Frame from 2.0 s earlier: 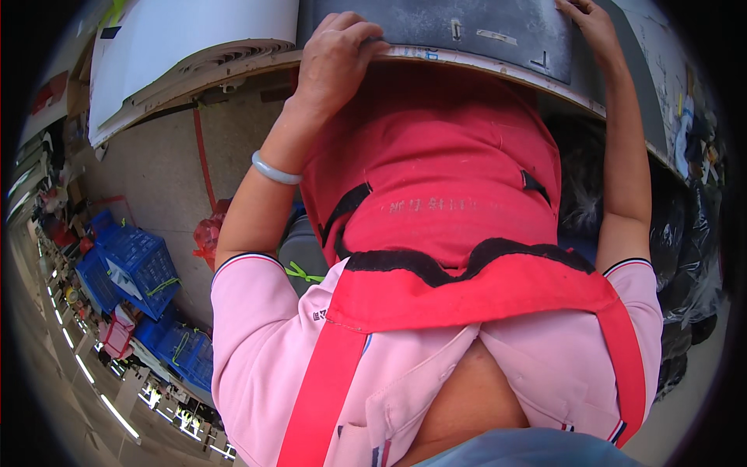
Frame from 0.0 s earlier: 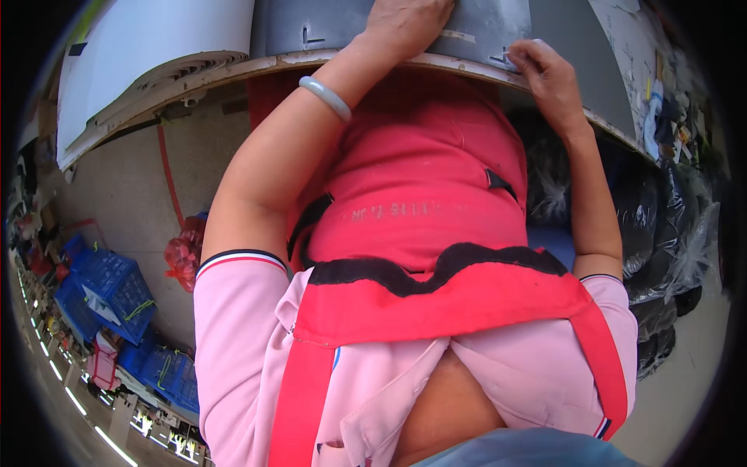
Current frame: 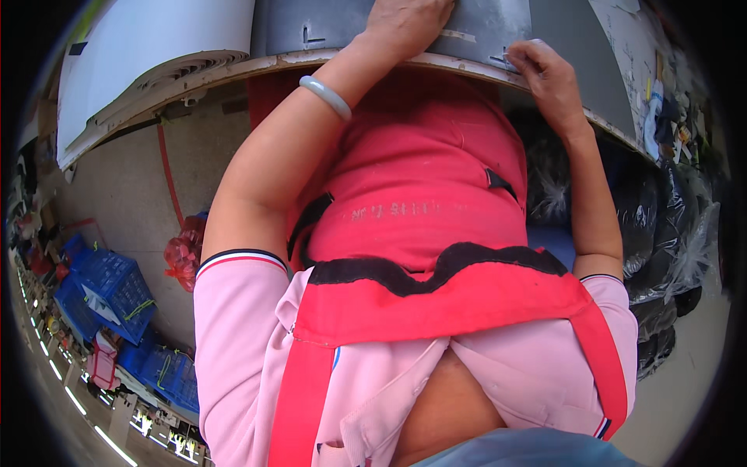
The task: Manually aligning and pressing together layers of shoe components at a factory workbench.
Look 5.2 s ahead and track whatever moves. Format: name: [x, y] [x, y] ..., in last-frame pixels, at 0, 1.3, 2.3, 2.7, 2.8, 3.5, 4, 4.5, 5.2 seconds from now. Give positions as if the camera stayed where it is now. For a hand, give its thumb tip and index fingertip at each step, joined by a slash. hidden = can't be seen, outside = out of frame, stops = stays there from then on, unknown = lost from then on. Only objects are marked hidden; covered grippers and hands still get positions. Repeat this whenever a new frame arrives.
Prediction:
small white chalk: [508, 54] outside outside outside outside outside outside [328, 26] [318, 34]
left hand: [455, 4]/outside [453, 12]/outside [456, 15]/outside [459, 13]/outside [459, 15]/outside [467, 17]/outside [470, 16]/outside [465, 4]/outside [467, 9]/outside
right hand: [514, 57]/[513, 50] outside outside outside outside outside outside [328, 29]/[344, 25] [322, 36]/[334, 14]

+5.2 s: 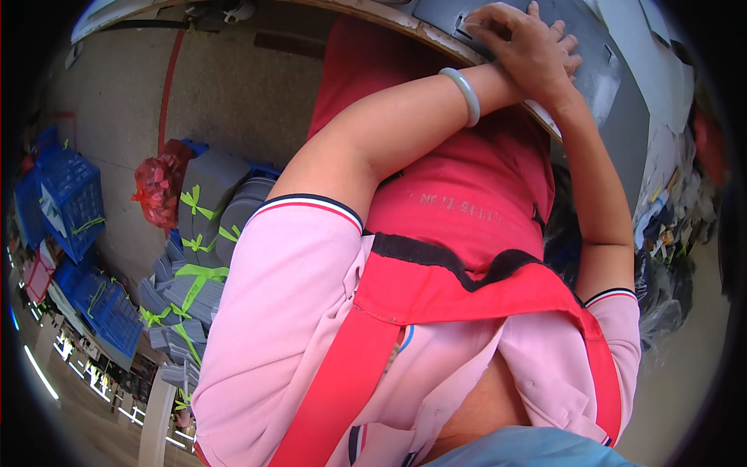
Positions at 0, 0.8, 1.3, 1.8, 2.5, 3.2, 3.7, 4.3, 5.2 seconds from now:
gray slotted marking template: [543, 23] [543, 23] [542, 35] [608, 16] [616, 122] [601, 110] [601, 108] [620, 79] [586, 63]
gray sheet with white backing: [624, 128] [624, 128] [624, 128] [624, 128] [624, 128] [624, 128] [624, 128] [531, 51] outside
small white chalk: [465, 26] [607, 67] hidden hidden hidden hidden hidden hidden hidden
left hand: [569, 76]/[575, 59] [576, 79]/[580, 60] [568, 78]/[570, 60] [542, 112]/[549, 103] [522, 88]/[536, 81] [524, 79]/[529, 78] [510, 76]/[533, 81] [619, 145]/[625, 143] unknown
right hand: [472, 31]/[487, 19] [607, 70]/[609, 68] [614, 91]/[610, 86] [664, 106]/[664, 97] [654, 119]/[652, 112] [643, 125]/[642, 117] [637, 114]/[634, 104] [664, 164]/[662, 146] [634, 147]/[621, 127]

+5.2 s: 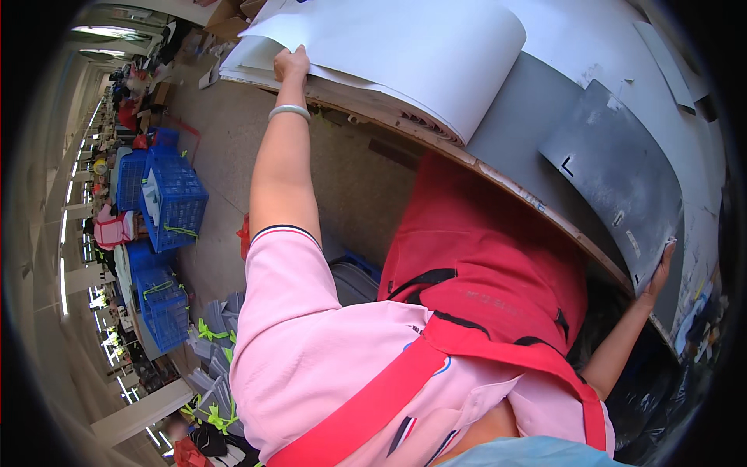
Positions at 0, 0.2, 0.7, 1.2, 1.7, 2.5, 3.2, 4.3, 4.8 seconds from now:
gray slotted marking template: [622, 169] [613, 160] [563, 166] [558, 173] [557, 176] [560, 154] stops
small white chalk: hidden hidden hidden hidden hidden hidden [604, 239] [629, 188] [630, 146]
left hand: [301, 41]/[289, 53] [298, 36]/[267, 43] [524, 180]/[531, 164] [518, 183]/[518, 169] [518, 184]/[517, 172] [580, 197]/[577, 192] [595, 180]/[599, 168] [592, 184]/[599, 168] [591, 185]/[599, 170]
right hand: [672, 243]/[661, 226] [669, 227]/[660, 214] [643, 190]/[643, 190] [640, 197]/[639, 203] [639, 195]/[639, 198] [639, 193]/[641, 193] [608, 241]/[610, 236] [631, 188]/[631, 187] [634, 149]/[637, 150]

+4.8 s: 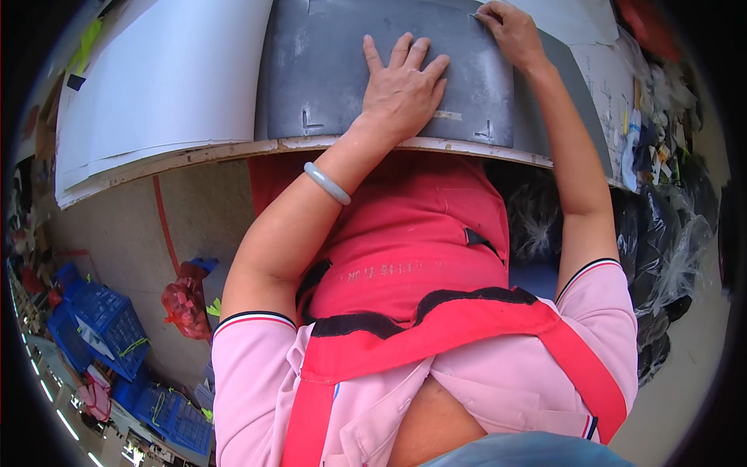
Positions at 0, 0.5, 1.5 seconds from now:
small white chalk: [475, 15] [486, 19] outside
right hand: [481, 17]/[485, 16] [493, 17]/[496, 21] outside

